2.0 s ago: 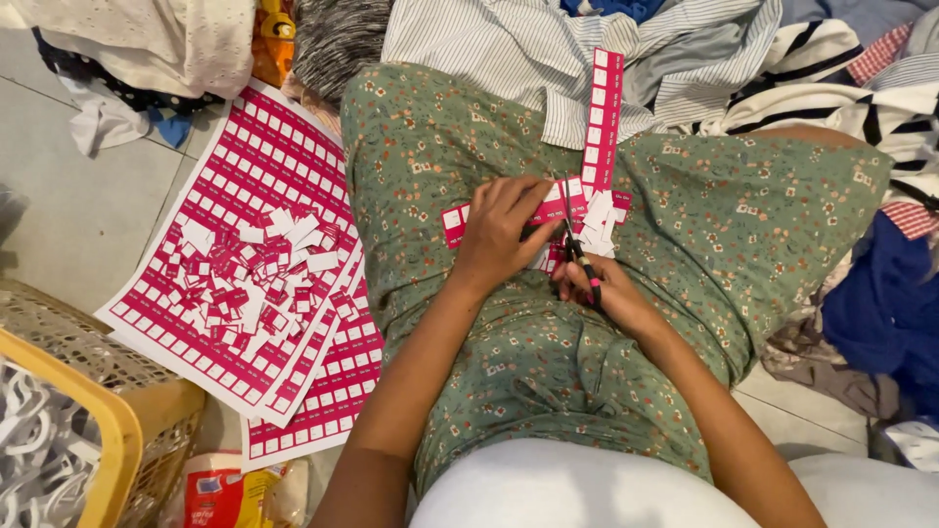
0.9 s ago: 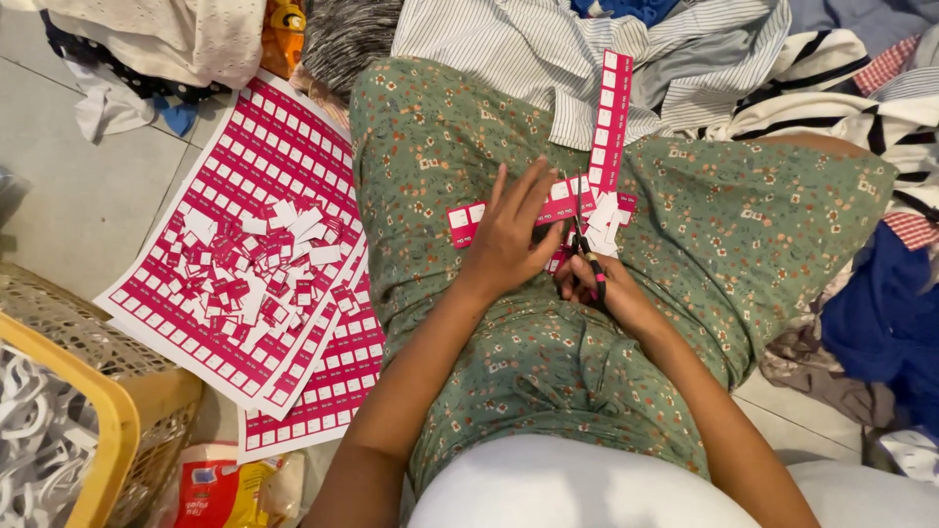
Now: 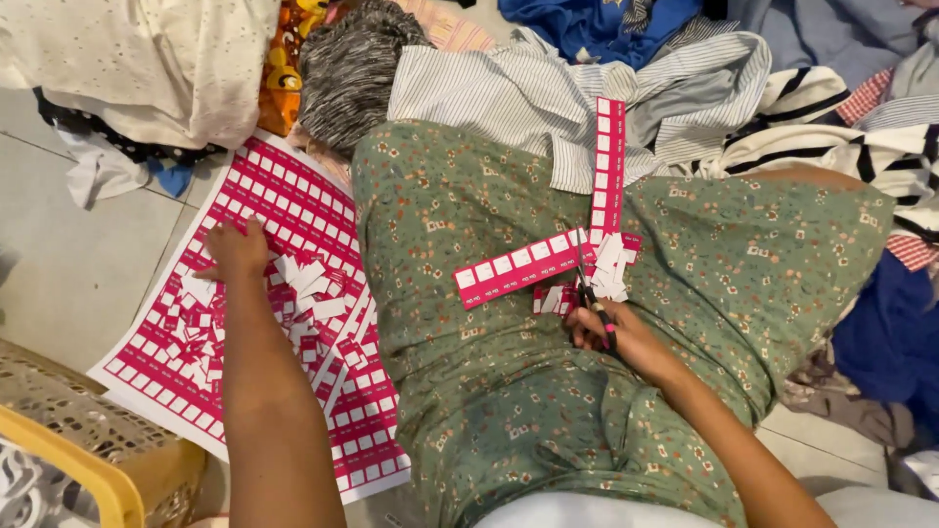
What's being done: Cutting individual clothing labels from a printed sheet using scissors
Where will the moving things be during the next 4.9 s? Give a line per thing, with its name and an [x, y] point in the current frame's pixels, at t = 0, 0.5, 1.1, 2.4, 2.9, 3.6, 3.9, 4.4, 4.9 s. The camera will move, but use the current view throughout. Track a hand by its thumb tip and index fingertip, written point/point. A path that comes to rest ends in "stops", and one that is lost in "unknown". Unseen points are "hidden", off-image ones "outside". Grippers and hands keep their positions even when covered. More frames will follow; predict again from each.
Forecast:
large pink and white label sheet: [239, 304] [240, 305] [251, 300] [261, 288] [248, 300] stops
left hand: [248, 222]/[230, 226] [306, 115]/[306, 56] [146, 316]/[154, 323] [265, 125]/[266, 131] [401, 246]/[370, 227] [571, 262]/[581, 219] [580, 276]/[575, 231] [584, 278]/[578, 235] [589, 274]/[580, 235]

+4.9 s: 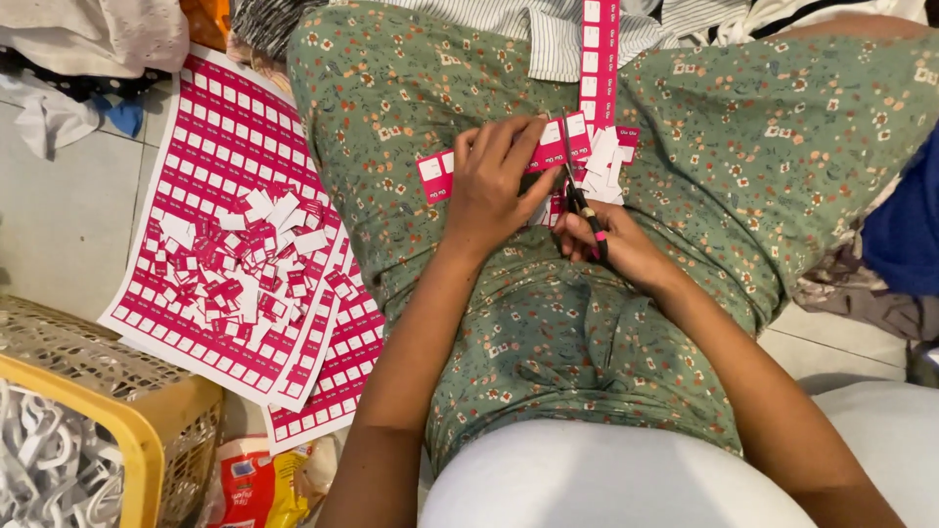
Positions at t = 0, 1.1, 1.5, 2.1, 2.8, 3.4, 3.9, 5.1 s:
black scissors with pink-trimmed handles: [574, 195] [581, 174] [567, 177] [579, 183] [587, 129] [575, 146] [575, 144] [583, 140]
short pink and white label strip: [505, 158] [506, 158] [498, 144] [511, 167] [520, 86] [508, 103] stops
left hand: [561, 166]/[545, 118] [562, 171]/[548, 120] [451, 177]/[405, 90] [563, 189]/[552, 91] [567, 103]/[555, 40] [552, 116]/[544, 54] [551, 115]/[539, 60] [548, 107]/[531, 55]
right hand: [569, 214]/[564, 231] [575, 195]/[566, 213] [563, 198]/[552, 220] [570, 196]/[563, 215] [574, 157]/[570, 170] [563, 174]/[563, 186] [564, 171]/[563, 185] [573, 168]/[562, 182]

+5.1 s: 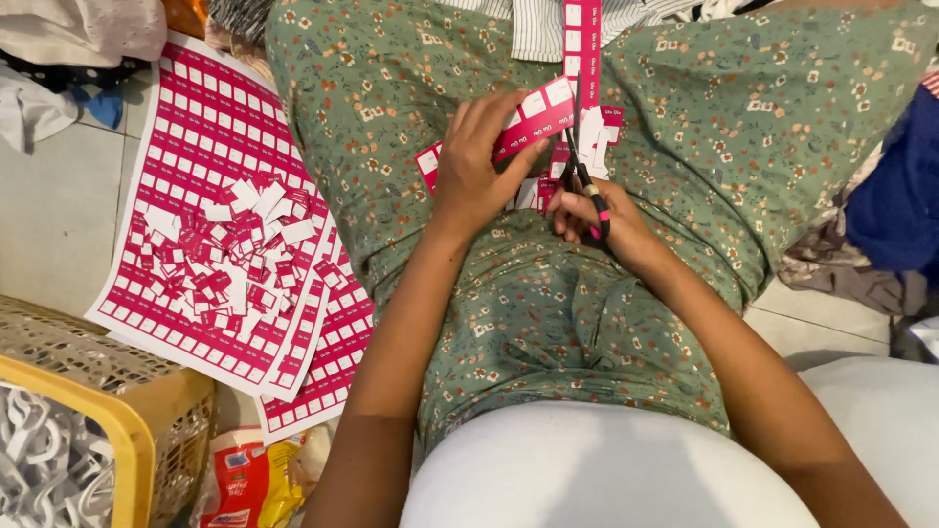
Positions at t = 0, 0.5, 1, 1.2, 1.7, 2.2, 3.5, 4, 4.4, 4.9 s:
black scissors with pink-trimmed handles: [577, 170] [569, 175] [569, 173] [571, 174] [571, 175] [571, 174] [592, 155] [648, 151] [595, 150] [571, 169]
short pink and white label strip: [497, 135] [501, 141] [498, 140] [500, 139] [499, 140] [499, 139] [487, 143] [537, 171] [516, 122] [505, 119]
left hand: [540, 143]/[522, 94] [544, 148]/[530, 95] [546, 150]/[533, 101] [544, 149]/[533, 100] [546, 150]/[533, 97] [545, 149]/[533, 96] [527, 147]/[528, 91] [562, 194]/[563, 146] [539, 138]/[520, 91] [536, 131]/[523, 80]
right hand: [567, 199]/[557, 211] [561, 209]/[553, 216] [561, 207]/[562, 219] [566, 203]/[558, 217] [567, 204]/[559, 222] [569, 201]/[560, 225] [579, 175]/[571, 204] [590, 173]/[607, 162] [577, 185]/[567, 177] [565, 200]/[547, 200]

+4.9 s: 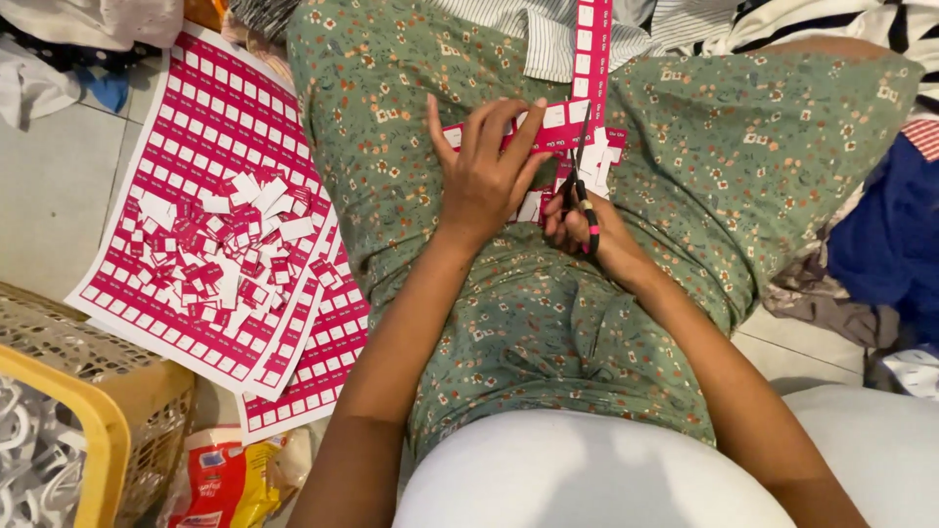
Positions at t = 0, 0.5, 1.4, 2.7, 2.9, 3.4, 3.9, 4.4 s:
black scissors with pink-trimmed handles: [575, 188] [572, 178] [568, 177] [571, 180] [571, 180] [572, 182] [572, 186] [628, 154]
short pink and white label strip: [518, 135] [522, 137] [521, 140] [516, 138] [516, 137] [518, 136] [518, 135] [538, 182]
left hand: [545, 149]/[540, 100] [550, 155]/[544, 104] [550, 155]/[547, 108] [549, 153]/[542, 105] [545, 153]/[540, 110] [544, 154]/[540, 104] [545, 155]/[538, 105] [567, 197]/[561, 154]
right hand: [570, 216]/[549, 216] [571, 215]/[545, 216] [569, 213]/[545, 219] [569, 202]/[553, 223] [567, 207]/[554, 230] [565, 207]/[556, 230] [560, 210]/[561, 231] [597, 175]/[589, 185]

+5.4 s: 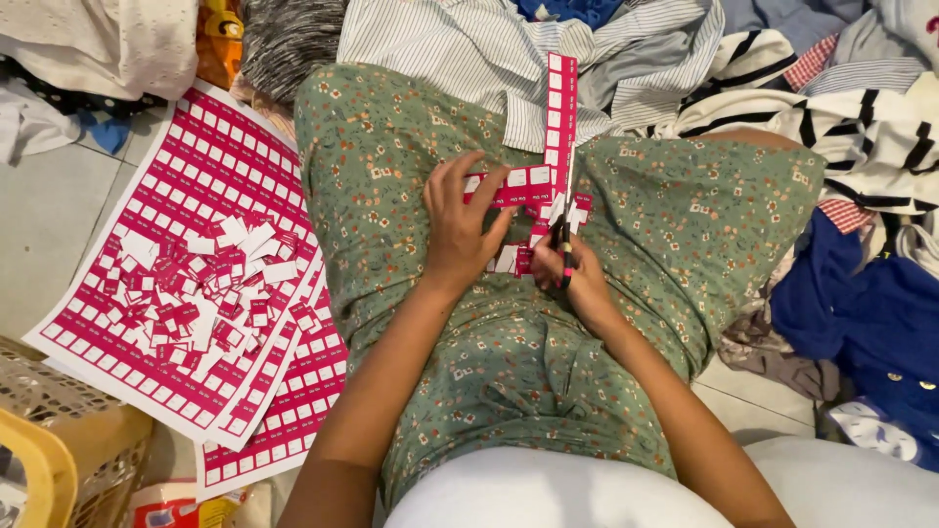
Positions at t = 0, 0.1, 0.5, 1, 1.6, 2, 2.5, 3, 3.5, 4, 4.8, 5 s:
black scissors with pink-trimmed handles: [562, 227] [555, 230] [554, 231] [540, 241] [540, 242] [540, 241] [539, 241] [539, 240] [540, 240] [539, 241] [546, 235] [547, 235]
right hand: [540, 249]/[538, 249] [534, 256]/[536, 255] [535, 261]/[531, 253] [523, 272]/[520, 265] [524, 272]/[522, 269] [526, 269]/[525, 271] [528, 263]/[532, 279] [528, 261]/[531, 282] [528, 260]/[533, 282] [525, 259]/[531, 283] [535, 255]/[537, 278] [535, 252]/[537, 276]

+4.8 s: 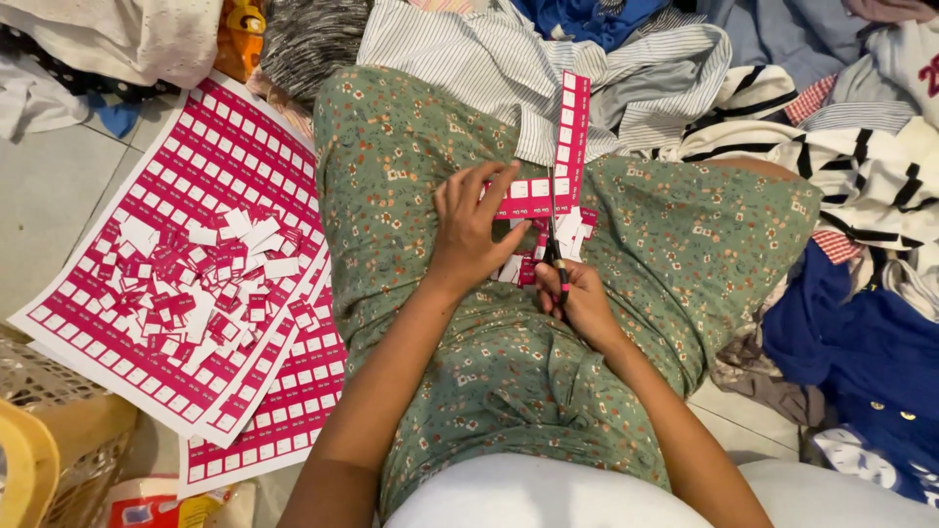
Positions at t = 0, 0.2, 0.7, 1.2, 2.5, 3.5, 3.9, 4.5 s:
left hand: [529, 222]/[520, 165] [532, 218]/[518, 171] [526, 219]/[511, 168] [524, 218]/[515, 174] [533, 228]/[524, 186] stops

